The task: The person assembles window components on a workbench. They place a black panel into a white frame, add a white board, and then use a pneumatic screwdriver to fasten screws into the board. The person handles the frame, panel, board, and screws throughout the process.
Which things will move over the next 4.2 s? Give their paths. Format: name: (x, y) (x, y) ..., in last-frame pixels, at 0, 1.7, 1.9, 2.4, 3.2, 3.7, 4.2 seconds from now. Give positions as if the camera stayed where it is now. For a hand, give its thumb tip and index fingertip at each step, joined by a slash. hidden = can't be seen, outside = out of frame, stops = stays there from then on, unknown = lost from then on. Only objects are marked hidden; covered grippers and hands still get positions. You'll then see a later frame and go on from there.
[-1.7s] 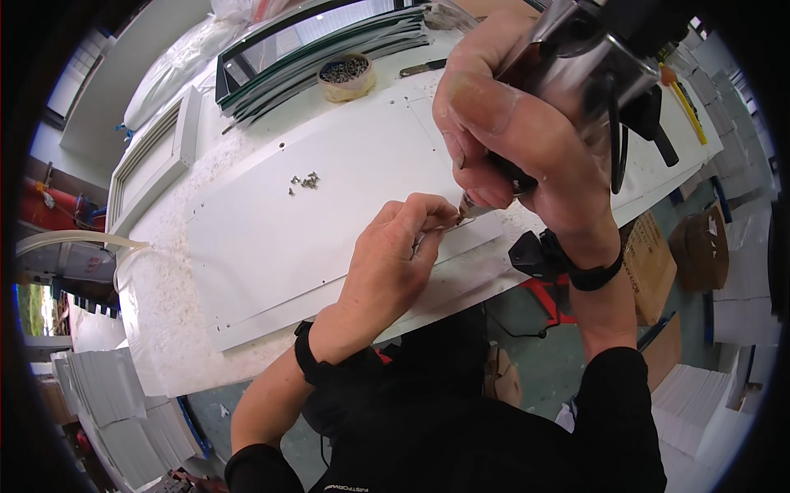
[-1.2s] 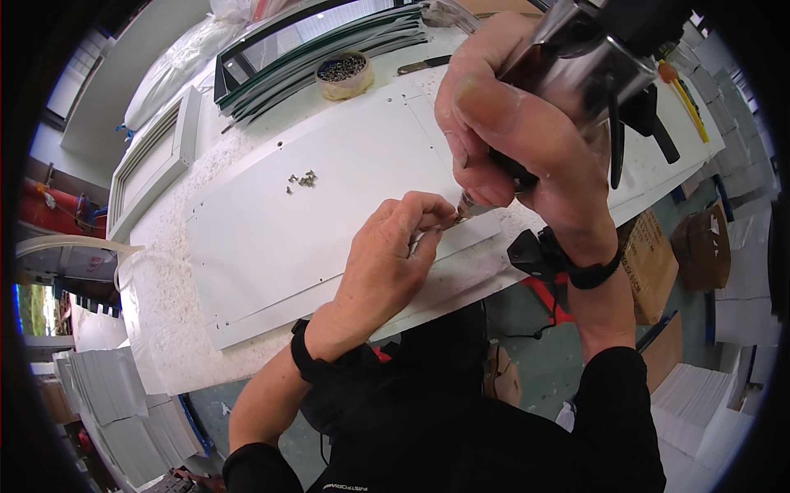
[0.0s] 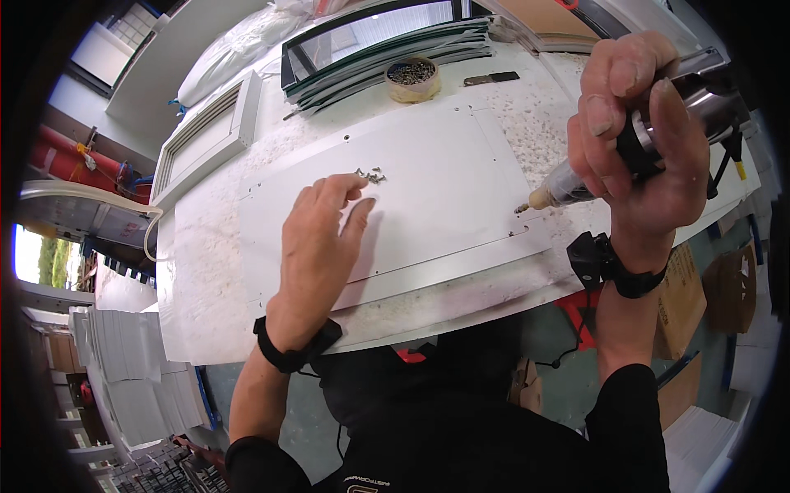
pneumatic screwdriver: (636, 142) (607, 137) (607, 137) (618, 110) (592, 116) (623, 139) (619, 139)
small metal screw: hidden (445, 236) (452, 236) (515, 216) (516, 220) stops
small metal screw: hidden hidden hidden hidden hidden (357, 179) (421, 207)
left hand: (367, 204)/(360, 186) (437, 235)/(430, 219) (446, 235)/(442, 219) (501, 229)/(509, 208) (493, 219)/(501, 198) (351, 185)/(348, 174) (412, 200)/(409, 197)
right hand: (684, 96)/(625, 74) (661, 70)/(621, 64) (661, 68)/(616, 67) (556, 53)/(564, 73) (536, 128)/(542, 137) (636, 88)/(604, 101) (714, 81)/(656, 62)

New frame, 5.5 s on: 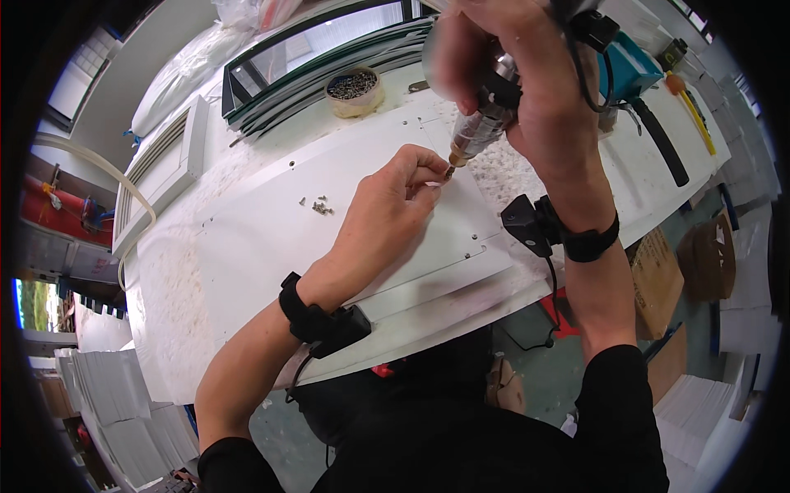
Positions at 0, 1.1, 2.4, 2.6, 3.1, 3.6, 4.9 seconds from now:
pneumatic screwdriver: (496, 92) (460, 80) (537, 107) (541, 105) (539, 107) (547, 106) (537, 123)
small metal screw: hidden hidden hidden hidden (320, 197) hidden (391, 212)
left hand: (436, 191)/(438, 171) (423, 186)/(424, 163) (295, 214)/(300, 202) (302, 213)/(302, 203) (307, 202)/(308, 195) (318, 197)/(316, 191) (386, 213)/(380, 200)
right hand: outside/(469, 25) (374, 37)/(412, 71) (572, 39)/(543, 69) (574, 41)/(545, 70) (573, 38)/(544, 68) (581, 38)/(548, 68) (626, 41)/(591, 62)

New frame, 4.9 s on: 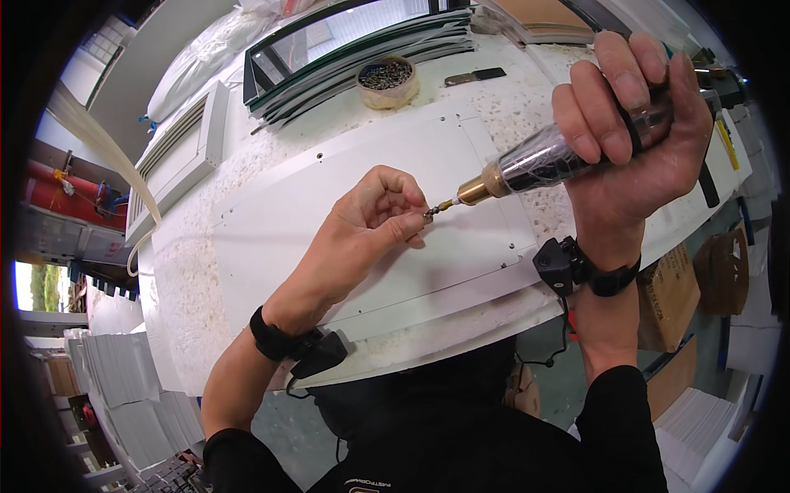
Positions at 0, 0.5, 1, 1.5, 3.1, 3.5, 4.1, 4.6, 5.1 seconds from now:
pneumatic screwdriver: (599, 142) (519, 28) (489, 36) (457, 40) (468, 249) (406, 308) (354, 324) (239, 380) (229, 356)
small metal screw: (427, 214) (458, 126) (459, 124) (451, 118) hidden hidden hidden hidden hidden
small metal screw: hidden hidden hidden hidden (376, 291) (378, 291) (388, 289) (399, 276) (352, 318)
left hand: (423, 216)/(416, 200) (443, 134)/(447, 120) (443, 132)/(449, 115) (436, 129)/(444, 111) (336, 320)/(331, 310) (336, 324)/(327, 305) (343, 321)/(331, 303) (358, 311)/(351, 296) (362, 334)/(344, 301)
right hand: (692, 71)/(659, 87) outside outside outside/(411, 28) (563, 87)/(487, 167) (480, 133)/(380, 241) (350, 110)/(264, 236) (149, 361)/(226, 321) (177, 342)/(227, 321)

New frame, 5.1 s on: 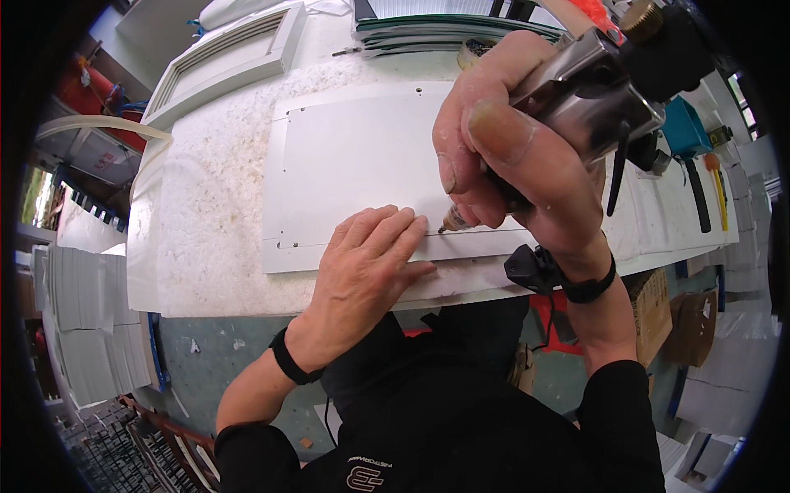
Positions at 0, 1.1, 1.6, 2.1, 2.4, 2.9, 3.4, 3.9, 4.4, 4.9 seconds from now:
pneumatic screwdriver: (555, 129) (623, 86) (627, 102) (615, 58) (588, 44) (580, 44) (523, 1) outside outside outside
small metal screw: (441, 233) (452, 218) stops
small metal screw: hidden hidden hidden (431, 137) (429, 135) (429, 135) (424, 104) (422, 91) (423, 90) (431, 50)
left hand: (422, 264)/(423, 220) (422, 132)/(429, 115) (445, 131)/(439, 124) (423, 130)/(417, 129) (422, 136)/(416, 126) (423, 133)/(420, 122) (417, 103)/(422, 105) (409, 90)/(419, 91) (405, 101)/(414, 95) (400, 123)/(409, 104)
right hand: (489, 88)/(486, 122) (652, 36)/(616, 47) (659, 64)/(618, 67) (658, 18)/(620, 13) (627, 2)/(591, 0) (623, 2)/(588, 1) outside outside outside outside

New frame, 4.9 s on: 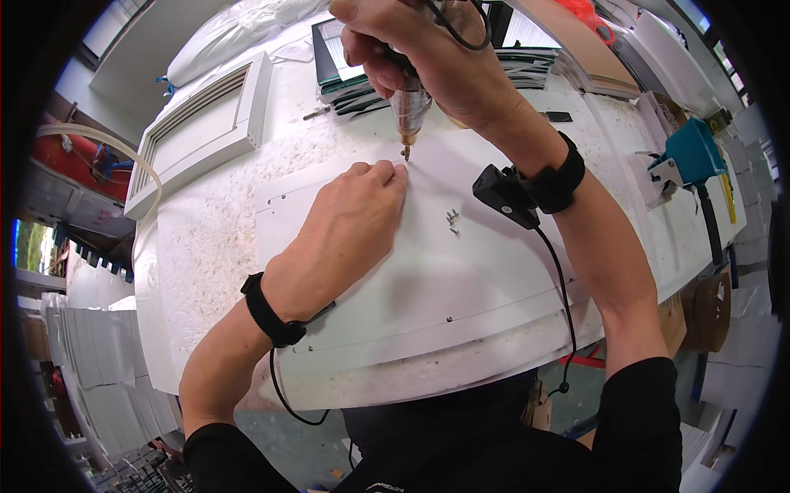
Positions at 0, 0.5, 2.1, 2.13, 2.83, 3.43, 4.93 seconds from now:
pneumatic screwdriver: (407, 71) (407, 72) (446, 401) (426, 409) (308, 422) (286, 426) (188, 419)
small metal screw: hidden hidden (333, 313) (337, 313) (346, 304) (342, 302) (333, 280)
left hand: (387, 203)/(394, 178) (381, 201)/(396, 176) (310, 357)/(297, 346) (310, 359)/(297, 346) (307, 360)/(298, 343) (302, 361)/(298, 344) (292, 338)/(284, 317)
right hand: outside/(363, 46) (332, 35)/(353, 65) (600, 318)/(417, 353) (536, 351)/(367, 365) (177, 390)/(211, 392) (157, 405)/(202, 405) (104, 390)/(154, 387)

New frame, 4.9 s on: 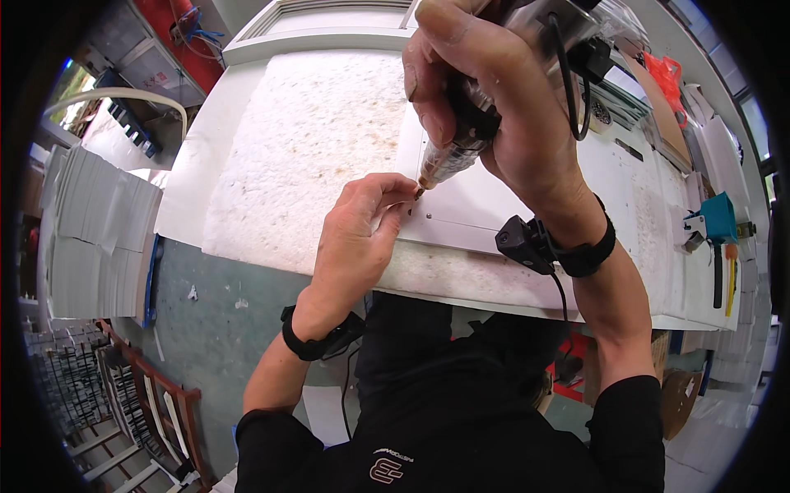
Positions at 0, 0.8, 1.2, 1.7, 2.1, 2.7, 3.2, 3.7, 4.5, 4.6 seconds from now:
pneumatic screwdriver: (481, 105) (458, 90) (669, 117) (709, 187) (707, 198) (673, 164) (650, 150) (581, 60) (465, 40) (460, 45)
small metal screw: hidden hidden hidden hidden hidden (479, 198) (472, 197) (439, 151) (443, 121) (442, 122)
left hand: (394, 211)/(402, 184) (381, 209)/(396, 178) (448, 186)/(456, 169) (554, 174)/(556, 168) (546, 185)/(543, 175) (475, 199)/(467, 184) (468, 198)/(459, 184) (429, 159)/(433, 144) (392, 146)/(409, 122) (388, 144)/(404, 118)
right hand: outside/(432, 62) (359, 92)/(382, 119) (672, 6)/(639, 39) (742, 161)/(719, 158) (752, 180)/(731, 170) (735, 132)/(710, 121) (698, 93)/(666, 93) outside/(571, 4) outside/(430, 20) outside/(426, 26)

